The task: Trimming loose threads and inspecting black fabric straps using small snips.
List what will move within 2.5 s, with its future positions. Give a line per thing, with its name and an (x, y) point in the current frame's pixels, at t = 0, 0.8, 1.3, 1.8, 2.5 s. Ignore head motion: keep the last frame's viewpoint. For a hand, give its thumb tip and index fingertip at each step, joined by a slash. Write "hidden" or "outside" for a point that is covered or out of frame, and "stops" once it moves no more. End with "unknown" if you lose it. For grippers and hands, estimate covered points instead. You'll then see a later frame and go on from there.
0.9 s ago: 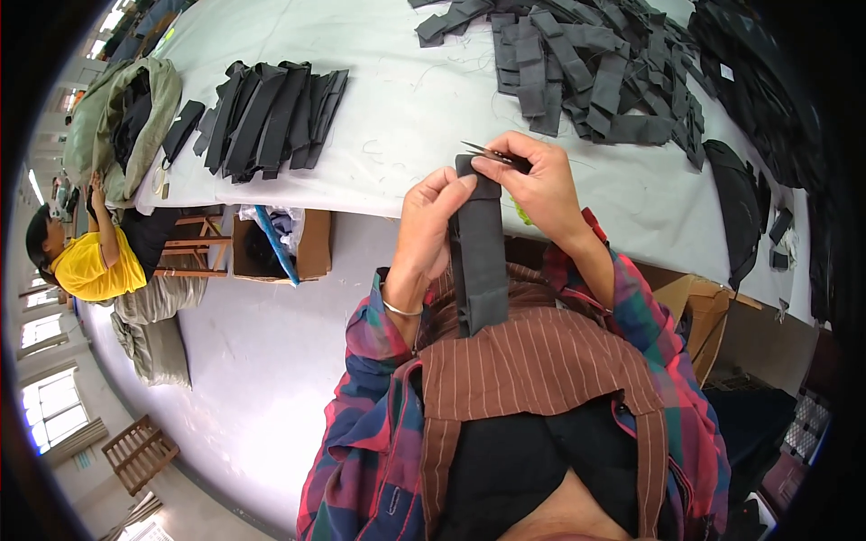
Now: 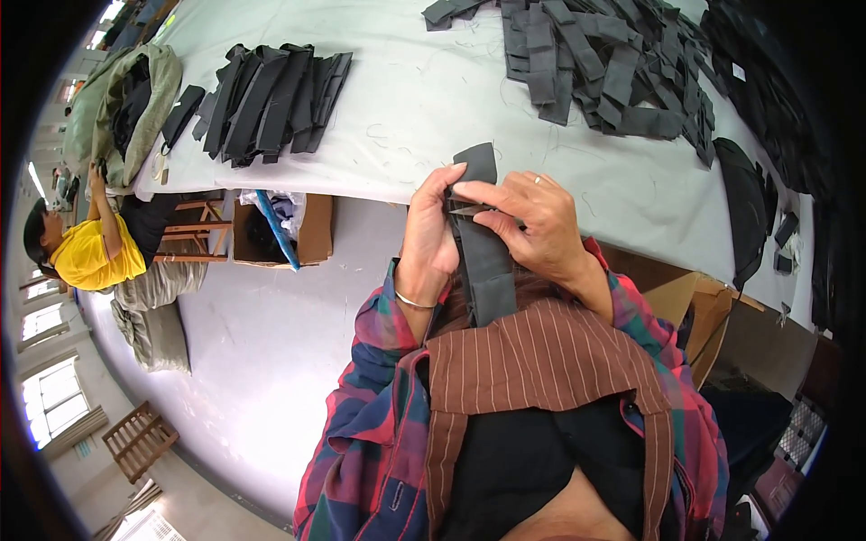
small black thread snips: (480, 208) (535, 165) (532, 191) (523, 172) (532, 181)
right hand: (482, 213)/(473, 188) (540, 178)/(513, 166) (511, 199)/(511, 174) (499, 180)/(504, 189) (508, 191)/(507, 174)

